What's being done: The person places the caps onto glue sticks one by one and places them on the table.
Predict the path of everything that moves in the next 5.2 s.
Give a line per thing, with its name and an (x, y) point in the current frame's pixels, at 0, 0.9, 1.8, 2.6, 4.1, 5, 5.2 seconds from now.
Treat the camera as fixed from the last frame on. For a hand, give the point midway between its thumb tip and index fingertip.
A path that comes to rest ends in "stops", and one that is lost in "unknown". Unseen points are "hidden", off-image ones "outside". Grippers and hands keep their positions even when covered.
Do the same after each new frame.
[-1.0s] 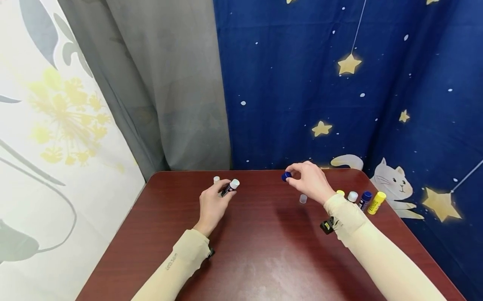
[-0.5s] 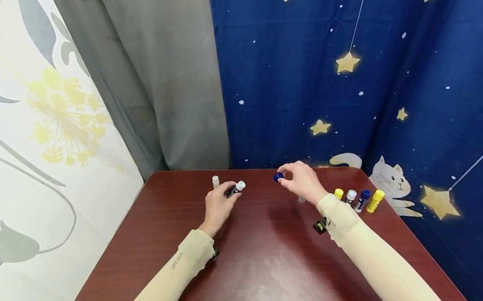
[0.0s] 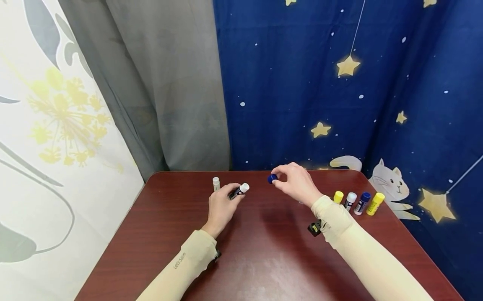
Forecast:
blue glue stick cap: (272, 178) (263, 181) (258, 183) (257, 186) (254, 188) (252, 190) (252, 191)
right hand: (268, 179) (258, 181) (254, 183) (254, 186) (251, 187) (248, 192) (247, 192)

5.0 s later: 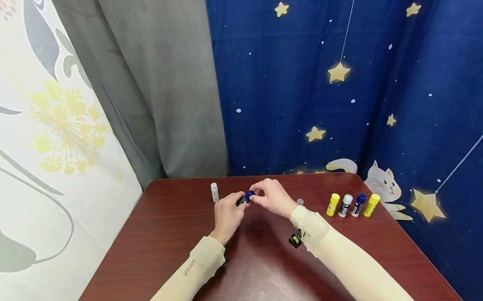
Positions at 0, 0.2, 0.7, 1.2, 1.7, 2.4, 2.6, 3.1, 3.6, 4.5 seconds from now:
dark blue glue stick: (243, 200) (244, 200) (241, 199) (248, 196) (259, 193) (276, 194) (282, 195) (294, 199) (307, 204) (317, 206)
blue glue stick cap: (250, 195) (250, 196) (248, 195) (257, 188) (267, 184) (283, 186) (288, 186) (298, 190) (310, 194) (320, 196)
left hand: (244, 198) (243, 199) (240, 199) (232, 194) (226, 190) (218, 185) (215, 184) (211, 182) (212, 184) (211, 187)
right hand: (246, 196) (245, 197) (245, 196) (253, 190) (262, 186) (279, 188) (284, 189) (294, 191) (306, 196) (315, 197)

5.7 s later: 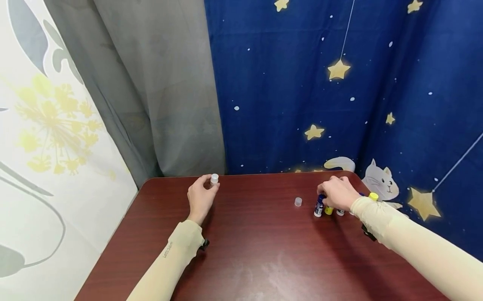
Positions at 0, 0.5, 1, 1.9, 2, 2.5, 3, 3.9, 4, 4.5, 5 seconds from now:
white glue stick: (214, 181) (213, 181) (212, 182) (212, 181) (212, 182) (214, 182) (218, 181) (225, 182) (225, 182) (233, 187) (237, 189)
clear glue stick cap: (298, 201) (298, 201) (298, 201) (296, 202) (296, 203) (291, 200) (273, 187) (262, 179) (261, 180) (255, 179) (252, 181)
left hand: (212, 180) (211, 179) (211, 181) (212, 179) (213, 180) (214, 179) (218, 180) (225, 181) (226, 182) (232, 187) (235, 189)
right hand: (317, 199) (311, 196) (299, 191) (293, 201) (293, 201) (289, 199) (269, 186) (257, 180) (256, 180) (251, 179) (246, 181)

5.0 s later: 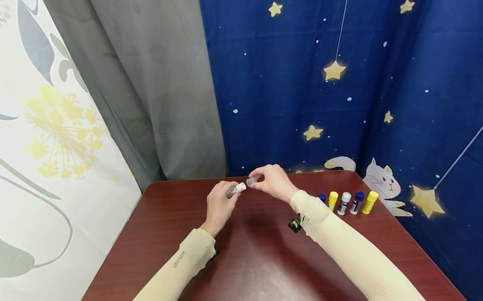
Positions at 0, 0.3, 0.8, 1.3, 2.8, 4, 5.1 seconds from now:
white glue stick: (236, 190) (237, 190) (238, 190) (239, 190) (241, 194) (261, 193) (296, 194)
clear glue stick cap: (251, 181) (250, 182) (248, 184) (247, 186) (246, 192) (269, 185) (301, 186)
right hand: (246, 182) (244, 183) (243, 185) (242, 187) (240, 192) (263, 185) (296, 185)

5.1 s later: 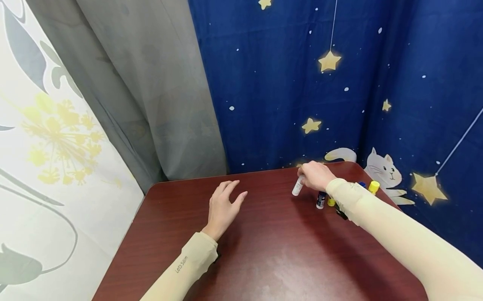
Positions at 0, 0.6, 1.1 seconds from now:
white glue stick: (297, 188) (307, 195) (309, 199)
clear glue stick cap: (301, 180) (308, 185) (310, 189)
right hand: (296, 180) (303, 186) (305, 191)

